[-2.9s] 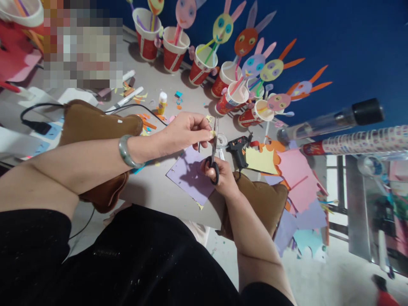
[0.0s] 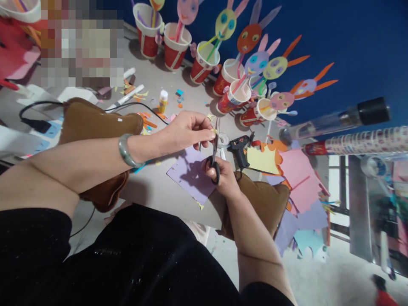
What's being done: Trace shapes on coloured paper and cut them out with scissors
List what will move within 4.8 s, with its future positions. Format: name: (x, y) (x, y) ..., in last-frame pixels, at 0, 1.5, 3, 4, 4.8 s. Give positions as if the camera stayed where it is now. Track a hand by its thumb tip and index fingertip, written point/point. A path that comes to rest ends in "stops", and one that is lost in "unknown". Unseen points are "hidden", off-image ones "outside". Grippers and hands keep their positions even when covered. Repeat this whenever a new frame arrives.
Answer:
left hand: (213, 135)/(211, 138) (211, 133)/(209, 137) (214, 126)/(209, 133) (211, 136)/(209, 139) (210, 135)/(208, 137)

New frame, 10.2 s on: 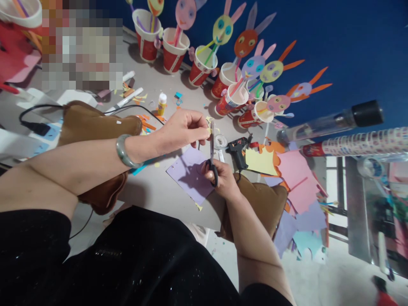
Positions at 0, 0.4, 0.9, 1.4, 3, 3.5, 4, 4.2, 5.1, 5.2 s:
black-handled scissors: (212, 155) (212, 155) (212, 155) (212, 155) (203, 157) stops
left hand: (207, 134)/(205, 136) (207, 135)/(204, 134) (208, 134)/(203, 134) (209, 134)/(204, 133) (159, 156)/(155, 162) (155, 157)/(157, 162) (156, 156)/(159, 155) (158, 155)/(159, 156) (159, 154)/(161, 154) (158, 149)/(159, 153)
right hand: (201, 173)/(208, 176) (201, 173)/(209, 176) (201, 174)/(209, 176) (201, 173)/(209, 176) (193, 162)/(210, 170) (194, 161)/(211, 169) (194, 161)/(210, 169) (193, 161)/(210, 169) (204, 164)/(217, 167) (206, 164)/(217, 166)

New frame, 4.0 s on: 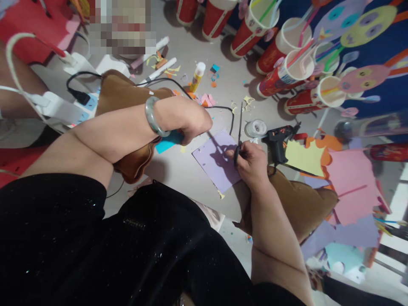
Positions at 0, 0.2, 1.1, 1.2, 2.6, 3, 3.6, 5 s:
black-handled scissors: (239, 139) (240, 139) (239, 143) (238, 142) (240, 142) (251, 139) (256, 137) (226, 152)
left hand: (184, 137)/(186, 137) (186, 136)/(187, 137) (187, 135)/(190, 136) (187, 130)/(189, 133) (187, 134)/(187, 142) (210, 141)/(213, 146) (218, 136)/(227, 138) (250, 45)/(258, 38)
right hand: (224, 147)/(242, 158) (224, 146)/(242, 158) (235, 152)/(250, 156) (237, 152)/(250, 156) (239, 151)/(249, 154) (239, 145)/(252, 155) (239, 143)/(247, 152) (268, 107)/(281, 91)

